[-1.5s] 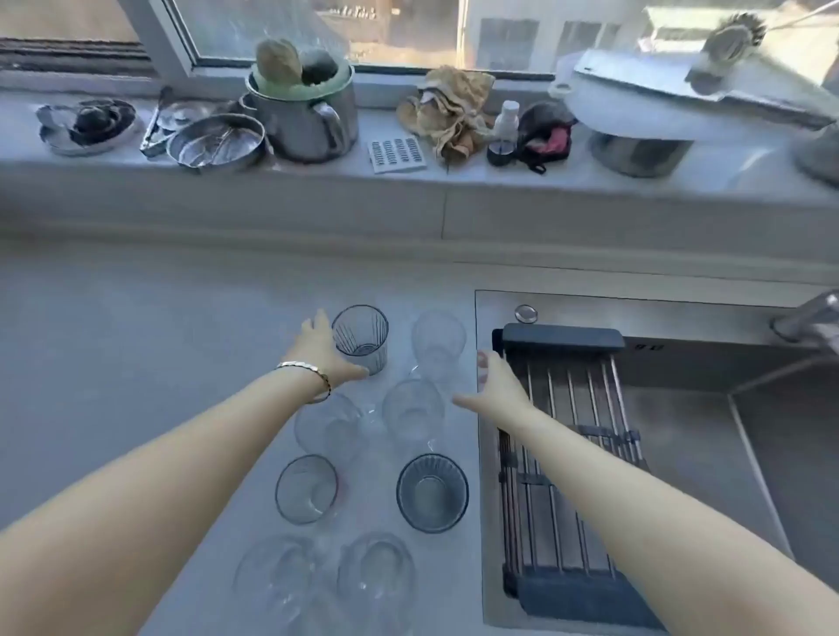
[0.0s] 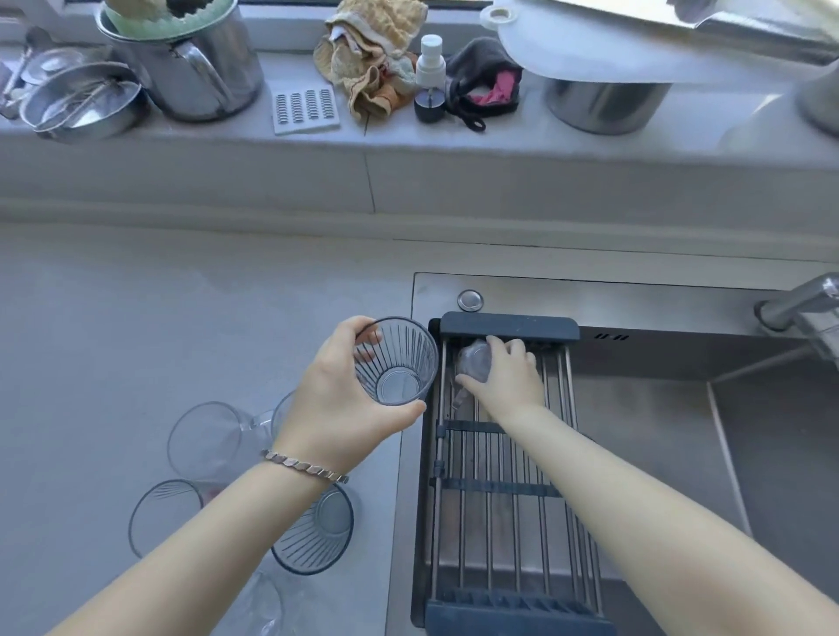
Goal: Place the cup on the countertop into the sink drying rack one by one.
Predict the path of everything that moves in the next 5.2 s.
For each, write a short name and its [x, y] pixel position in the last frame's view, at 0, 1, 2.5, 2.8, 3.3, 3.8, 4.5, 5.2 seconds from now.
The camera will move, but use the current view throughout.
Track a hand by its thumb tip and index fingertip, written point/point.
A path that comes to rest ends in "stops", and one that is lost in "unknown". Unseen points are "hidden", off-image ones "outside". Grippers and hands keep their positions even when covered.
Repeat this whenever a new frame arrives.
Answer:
ribbed gray glass tumbler: [396, 363] [541, 351] [539, 371] stops
frosted glass mug: [294, 417] [294, 417] [294, 417] [322, 422] [531, 458] [529, 438] [519, 434] [519, 434]
frosted glass mug: [212, 442] [212, 442] [212, 442] [233, 428] [367, 416] [403, 444] [499, 491] [457, 443]
left hand: [425, 400]/[387, 320] [421, 419]/[433, 412] [235, 464]/[226, 399] [258, 453]/[241, 391] [386, 449]/[360, 364] [413, 476]/[399, 389] [504, 561]/[480, 450] [338, 491]/[341, 456]
right hand: [458, 372]/[490, 334] [518, 362]/[535, 315] [325, 467]/[307, 377] [331, 459]/[331, 375] [543, 429]/[512, 446] [542, 426]/[498, 431] [545, 447]/[463, 458] [431, 456]/[452, 394]

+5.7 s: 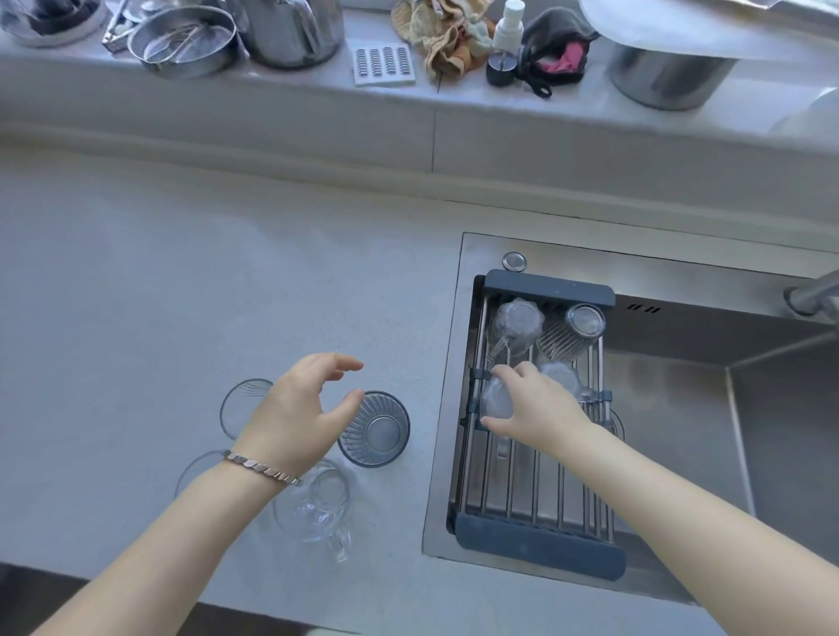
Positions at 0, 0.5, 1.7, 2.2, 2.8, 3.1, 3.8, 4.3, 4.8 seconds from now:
tall glass with red print: [249, 408] [249, 408] [449, 429] [453, 448] [585, 490] [583, 480] [592, 491] stops
ribbed gray glass tumbler: [374, 429] [374, 429] [612, 476] [563, 423] [576, 423] stops
clear patterned glass mug: [312, 500] [312, 500] [312, 500] [312, 500] [312, 500] [312, 500] [312, 500] [350, 491] [556, 517]
clear patterned glass mug: [207, 479] [207, 479] [207, 479] [207, 479] [207, 479] [207, 479] [207, 479] [230, 488] [386, 490]
left hand: [360, 386]/[364, 364] [321, 408]/[326, 385] [453, 414]/[420, 411] [468, 445]/[427, 426] [464, 459]/[465, 439] [424, 463]/[436, 454] [242, 504]/[212, 410] [270, 524]/[227, 454] [413, 546]/[386, 449]
right hand: [480, 415]/[492, 362] [458, 398]/[481, 343] [608, 500]/[612, 448] [559, 450]/[571, 393] [575, 509]/[588, 464] [566, 496]/[578, 453] [359, 533]/[342, 435] [333, 545]/[353, 452] [536, 538]/[561, 481]

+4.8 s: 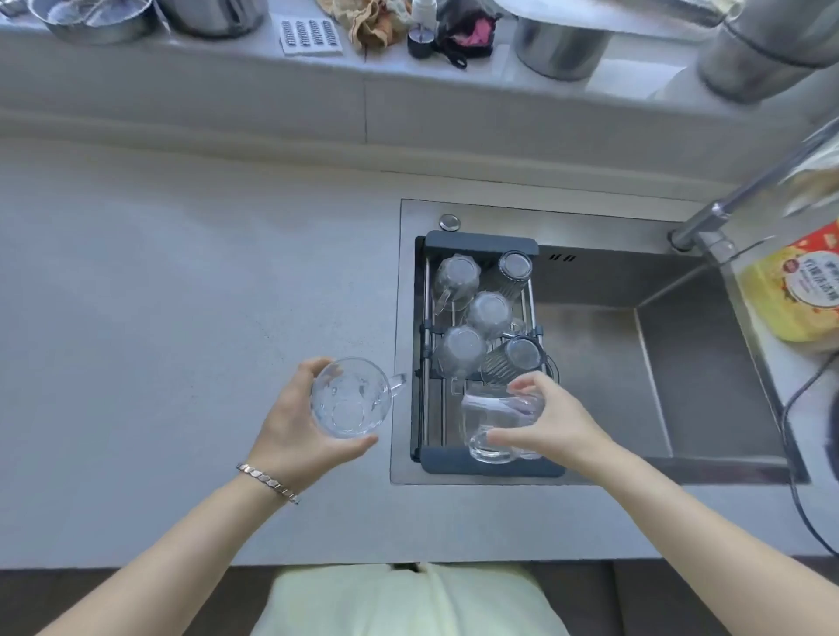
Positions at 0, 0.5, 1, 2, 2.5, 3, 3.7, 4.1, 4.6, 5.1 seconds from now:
clear patterned glass mug: [501, 418] [482, 411] [474, 399] [487, 388] [487, 388] [482, 389] [463, 400] stops
clear patterned glass mug: [351, 397] [372, 400] [375, 399] [566, 362] [548, 365] [516, 420] [498, 422] [507, 414] [496, 398] [497, 399]
left hand: [380, 443]/[347, 370] [405, 447]/[366, 368] [407, 444]/[369, 373] [468, 355]/[459, 315] [463, 357]/[471, 317] [460, 406]/[489, 382] [448, 400]/[476, 374] [451, 408]/[467, 373] [458, 413]/[469, 376] [457, 414]/[469, 375]
right hand: [486, 437]/[503, 391] [478, 410]/[473, 375] [487, 459]/[475, 404] [555, 377]/[565, 334] [543, 379]/[540, 333] [519, 437]/[506, 381] [511, 456]/[500, 405] [483, 422]/[518, 391] [469, 425]/[509, 395] [475, 416]/[506, 381]

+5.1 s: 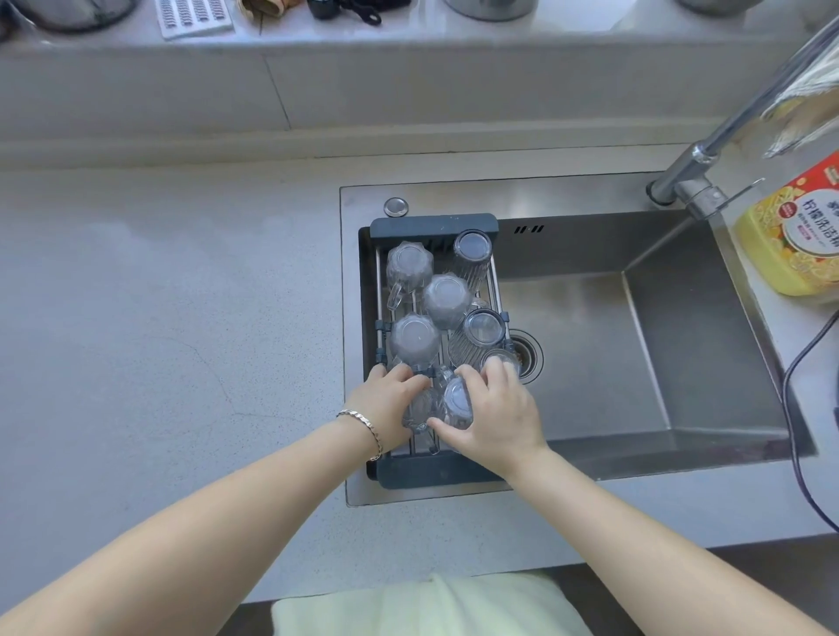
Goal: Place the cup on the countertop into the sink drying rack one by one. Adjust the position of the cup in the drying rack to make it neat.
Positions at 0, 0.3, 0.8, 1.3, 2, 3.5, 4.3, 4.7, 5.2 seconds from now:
frosted glass mug: [446, 299] [446, 299] [446, 299] [446, 299] [446, 299] [440, 291] [462, 270] [473, 262] [518, 243]
frosted glass mug: [414, 340] [414, 340] [414, 340] [414, 340] [414, 340] [419, 332] [416, 300] stops
ribbed gray glass tumbler: [477, 334] [477, 334] [477, 334] [477, 334] [477, 334] [477, 334] [477, 334] [480, 319] [485, 317]
clear patterned glass mug: [460, 400] [461, 417] [462, 420] [462, 417] [468, 414] stops
left hand: [414, 422]/[427, 377] [410, 424]/[425, 381] [411, 424]/[428, 360] [410, 393]/[429, 352] [402, 276]/[403, 232] [423, 358]/[410, 321] [422, 323]/[406, 280] [462, 333]/[460, 313] [483, 339]/[484, 296]
right hand: [430, 426]/[464, 382] [433, 431]/[457, 384] [436, 438]/[461, 392] [431, 402]/[455, 348] [456, 266]/[458, 231] [442, 312]/[442, 261] [459, 291]/[468, 238] [471, 283]/[482, 228] [508, 254]/[539, 213]

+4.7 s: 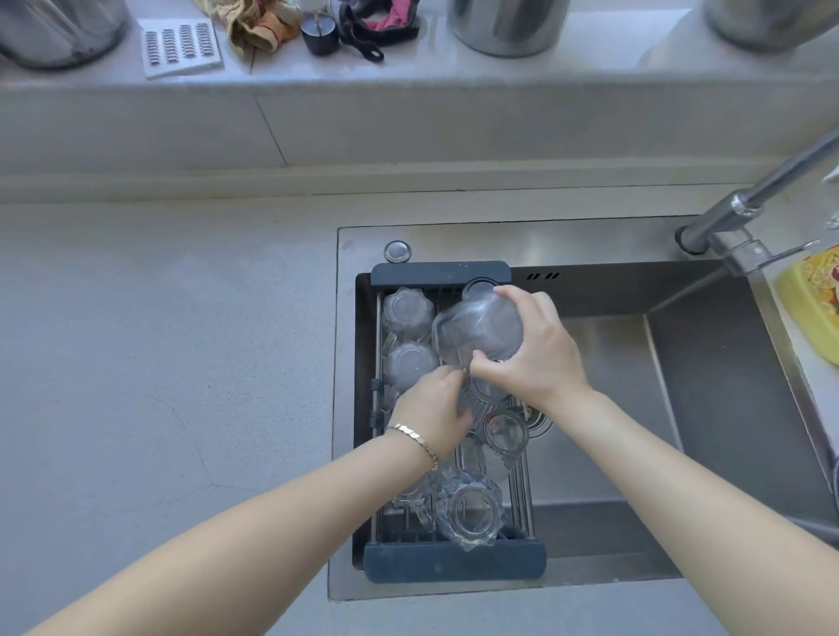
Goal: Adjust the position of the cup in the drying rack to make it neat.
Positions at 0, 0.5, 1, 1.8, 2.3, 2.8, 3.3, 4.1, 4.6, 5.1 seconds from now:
frosted glass mug: [478, 329] [530, 309] [547, 314] [450, 378] [418, 403] [424, 413] [419, 409] [404, 411] [404, 408] [395, 403]
tall glass with red print: [502, 437] [502, 437] [502, 437] [496, 423] [491, 413] [492, 425] [487, 424] [494, 454] stops
ribbed gray glass tumbler: [485, 392] [492, 386] [486, 364] [481, 367] stops
clear patterned glass mug: [469, 509] [469, 509] [469, 509] [469, 509] [469, 509] [469, 509] [469, 509] [483, 506] [489, 522] [495, 546]
left hand: [465, 403]/[463, 376] [488, 409]/[491, 357] [477, 382]/[489, 331] [489, 354]/[439, 342] [440, 409]/[412, 373] [427, 438]/[431, 378] [439, 423]/[427, 368] [420, 429]/[411, 371] [421, 424]/[411, 367] [414, 418]/[397, 359]
right hand: [475, 353]/[490, 290] [519, 322]/[555, 275] [529, 325]/[570, 281] [418, 416]/[452, 346] [493, 414]/[476, 384] [473, 438]/[502, 402] [466, 434]/[498, 389] [501, 507]/[472, 462] [510, 496]/[469, 484] [433, 511]/[418, 434]

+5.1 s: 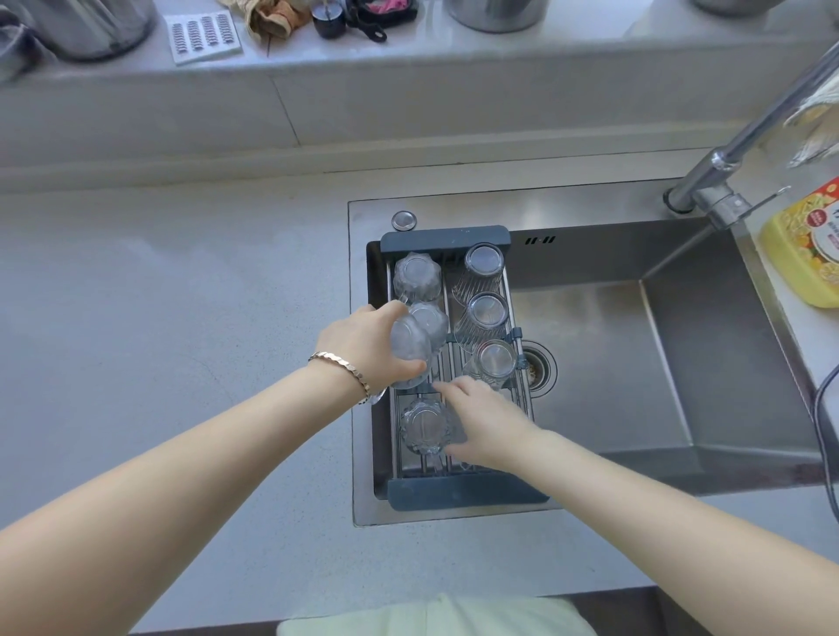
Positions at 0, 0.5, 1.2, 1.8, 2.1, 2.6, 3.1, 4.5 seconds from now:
frosted glass mug: [408, 344] [447, 352] [458, 366] [450, 368] [445, 367] [450, 357] [453, 354] [435, 382]
clear patterned glass mug: [425, 426] [438, 425] [436, 426] [440, 424] [445, 424] [449, 429] [445, 440] [442, 443]
left hand: [425, 355]/[408, 307] [463, 367]/[449, 320] [463, 381]/[461, 337] [451, 434]/[419, 394] [470, 447]/[434, 397] [458, 444]/[433, 408] [426, 455]/[440, 412] [412, 342]/[416, 299]
right hand: [446, 443]/[429, 378] [422, 472]/[455, 426] [419, 476]/[455, 433] [465, 376]/[476, 345] [433, 383]/[452, 337] [444, 368]/[463, 332] [446, 365]/[463, 326] [445, 396]/[444, 351]

